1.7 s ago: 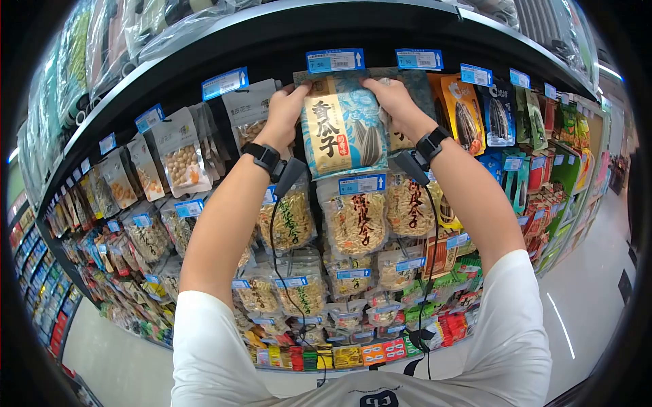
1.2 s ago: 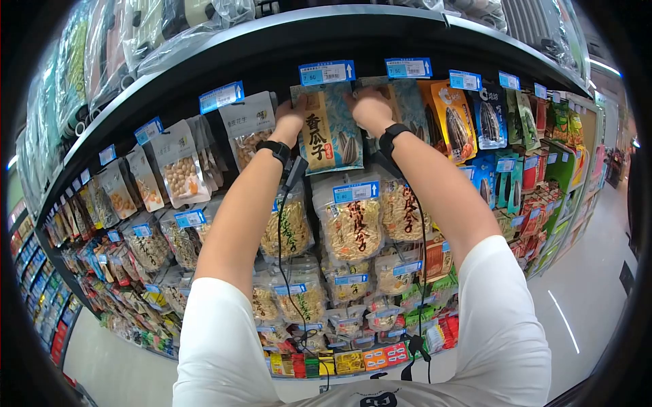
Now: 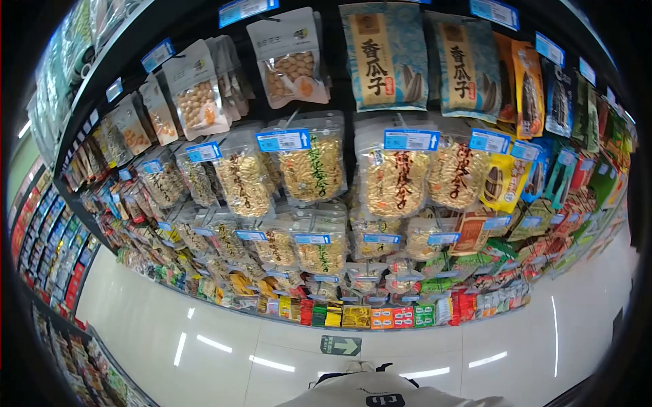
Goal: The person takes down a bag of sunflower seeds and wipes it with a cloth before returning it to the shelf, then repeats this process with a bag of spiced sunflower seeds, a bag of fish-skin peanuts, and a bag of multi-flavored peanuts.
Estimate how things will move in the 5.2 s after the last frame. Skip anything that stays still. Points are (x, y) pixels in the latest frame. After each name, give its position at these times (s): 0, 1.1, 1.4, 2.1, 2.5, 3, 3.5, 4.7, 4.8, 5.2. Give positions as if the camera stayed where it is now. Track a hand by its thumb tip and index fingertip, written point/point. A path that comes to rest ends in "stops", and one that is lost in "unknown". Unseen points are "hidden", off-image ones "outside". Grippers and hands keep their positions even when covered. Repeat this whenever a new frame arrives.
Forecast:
grey wiping cloth: hidden hidden (382, 360) (422, 322) (413, 126) (304, 56) (291, 58) (281, 149) (260, 179) (286, 207)
white fish-skin peanut bag: (290, 59) (290, 59) (290, 59) (290, 59) (290, 59) (288, 60) (271, 68) (295, 197) (296, 197) (296, 220)
left hand: (297, 400)/(293, 403) (270, 388)/(268, 389) (252, 368)/(252, 366) (238, 327)/(242, 329) (176, 161)/(178, 151) (267, 53)/(262, 57) (253, 54)/(264, 56) (284, 219)/(282, 191) (283, 221)/(281, 194) (286, 239)/(286, 216)
right hand: (434, 400)/(437, 397) (400, 387)/(404, 386) (379, 359)/(383, 357) (424, 324)/(428, 318) (412, 117)/(415, 105) (298, 42)/(310, 41) (285, 41)/(287, 42) (269, 165)/(283, 128) (259, 179)/(271, 137) (285, 198)/(306, 176)

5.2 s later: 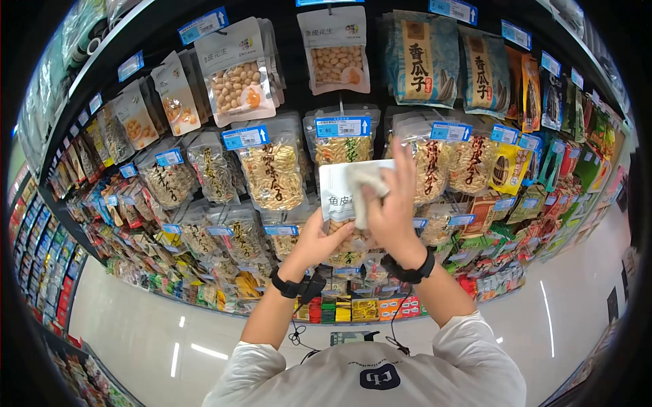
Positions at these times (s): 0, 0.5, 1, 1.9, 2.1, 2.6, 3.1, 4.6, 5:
grey wiping cloth: (366, 187) (348, 213) (336, 233) (348, 218) (334, 244) (339, 227) (360, 202) (390, 220) (396, 218)
white fish-skin peanut bag: (351, 206) (341, 212) (329, 212) (322, 192) (324, 188) (329, 192) (329, 204) (350, 220) (339, 223)
left hand: (353, 222)/(346, 201) (339, 225)/(328, 204) (326, 222)/(321, 211) (309, 196)/(330, 187) (306, 196)/(327, 188) (316, 198)/(336, 191) (302, 205)/(336, 196) (334, 226)/(321, 202) (328, 234)/(318, 213)
right hand: (368, 178)/(383, 158) (360, 200)/(374, 184) (353, 225)/(352, 197) (343, 227)/(345, 203) (345, 224)/(350, 204) (350, 222)/(346, 202) (361, 204)/(370, 186) (370, 222)/(361, 208) (391, 211)/(390, 202)

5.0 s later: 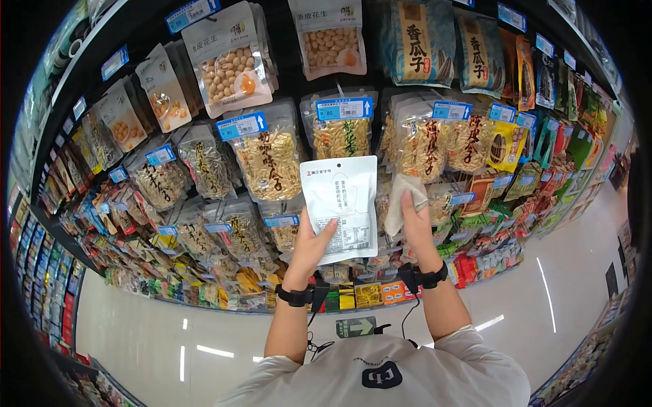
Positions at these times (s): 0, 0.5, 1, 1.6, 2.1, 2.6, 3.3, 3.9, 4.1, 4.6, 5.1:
grey wiping cloth: (403, 199) (392, 200) (384, 201) (358, 225) (352, 246) (374, 198) (377, 207) (343, 245) (338, 257) (363, 244) (376, 225)
white fish-skin peanut bag: (341, 209) (356, 230) (362, 238) (356, 253) (364, 219) (353, 219) (336, 217) (331, 214) (326, 210) (330, 213) (324, 213)
left hand: (336, 221)/(322, 200) (354, 243)/(342, 222) (359, 252)/(347, 228) (359, 257)/(352, 235) (353, 247)/(341, 224) (354, 244)/(341, 217) (313, 230)/(329, 217) (308, 225)/(332, 211) (302, 223)/(327, 208) (309, 223)/(336, 210) (305, 223)/(330, 208)
right hand: (399, 193)/(396, 184) (385, 202)/(396, 185) (375, 211)/(387, 194) (367, 221)/(367, 204) (358, 236)/(361, 220) (367, 210)/(373, 193) (363, 226)/(367, 203) (355, 246)/(343, 226) (354, 246)/(344, 229) (360, 249)/(353, 239) (379, 230)/(372, 215)

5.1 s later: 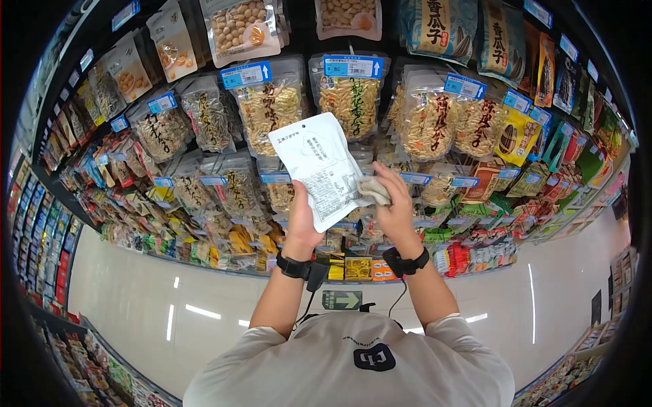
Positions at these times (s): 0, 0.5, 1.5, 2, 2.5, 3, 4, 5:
grey wiping cloth: (373, 190) (376, 181) outside outside outside outside (452, 135) (389, 294)
white fish-skin peanut bag: (320, 171) (354, 157) (350, 22) outside outside (351, 2) outside outside
left hand: (299, 179)/(327, 167) (312, 188)/(334, 157) outside outside outside outside (291, 110)/(285, 95) (255, 326)/(255, 327)
right hand: (375, 196)/(369, 179) (344, 192)/(363, 164) outside outside outside outside (428, 140)/(441, 128) (383, 293)/(389, 292)

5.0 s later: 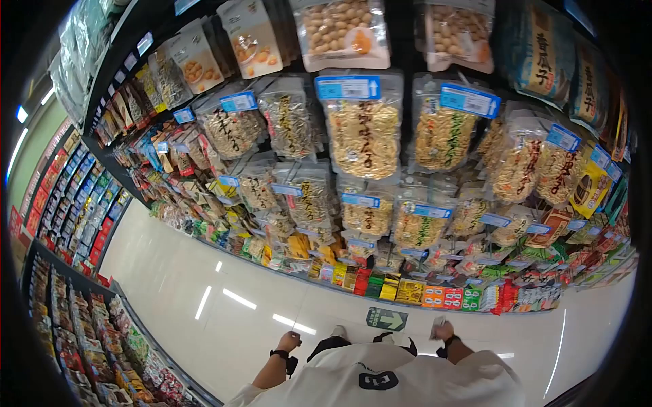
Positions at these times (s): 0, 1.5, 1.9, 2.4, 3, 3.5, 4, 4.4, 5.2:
grey wiping cloth: (438, 327) (365, 7) (362, 17) (363, 17) (354, 1) (344, 48) (323, 205) (353, 180) (312, 220)
white fish-skin peanut bag: (340, 22) (338, 14) (339, 14) (342, 11) (333, 24) (304, 48) (316, 190) (328, 222) (344, 229)
left hand: (299, 336)/(298, 337) (309, 9)/(297, 12) (319, 17)/(301, 16) (329, 16)/(314, 14) (302, 5)/(310, 13) (259, 50)/(278, 42) (305, 210)/(309, 194) (312, 233)/(317, 216) (327, 242)/(333, 229)
right hand: (433, 324)/(438, 324) outside (353, 3)/(364, 1) (353, 4)/(361, 3) outside (330, 27)/(337, 23) (321, 201)/(333, 179) (334, 190)/(350, 174) (319, 210)/(329, 191)

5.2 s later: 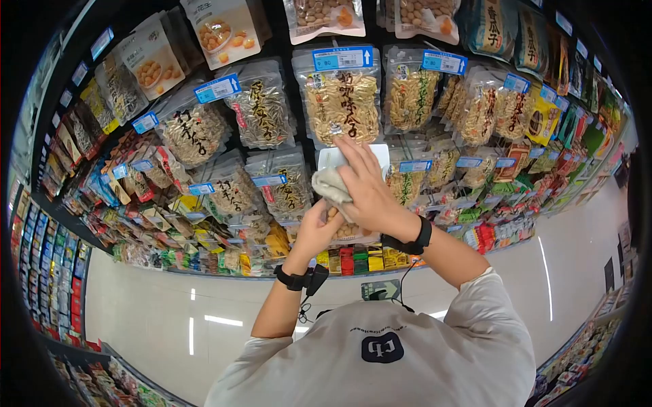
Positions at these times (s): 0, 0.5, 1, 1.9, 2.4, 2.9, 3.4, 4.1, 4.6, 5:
grey wiping cloth: (331, 189) (343, 144) (342, 170) (377, 165) (331, 204) (345, 178) (374, 157) (395, 166) (377, 168) (356, 171)
white fish-skin peanut bag: (354, 195) (353, 204) (344, 179) (321, 167) (312, 161) (311, 167) (336, 148) (359, 159) (337, 179) (345, 188)
left hand: (345, 210)/(345, 197) (347, 219)/(346, 204) (344, 215)/(340, 196) (321, 201)/(315, 181) (299, 188)/(320, 169) (300, 189)/(327, 169) (321, 182)/(333, 161) (327, 176)/(305, 147) (329, 191)/(317, 173) (337, 202)/(326, 179)
right hand: (337, 177)/(342, 156) (343, 159)/(344, 139) (343, 188)/(348, 173) (367, 174)/(373, 155) (341, 196)/(348, 176) (344, 190)/(349, 171) (365, 163)/(378, 144) (373, 162)/(364, 152) (381, 160)/(387, 150) (358, 163)/(368, 146)

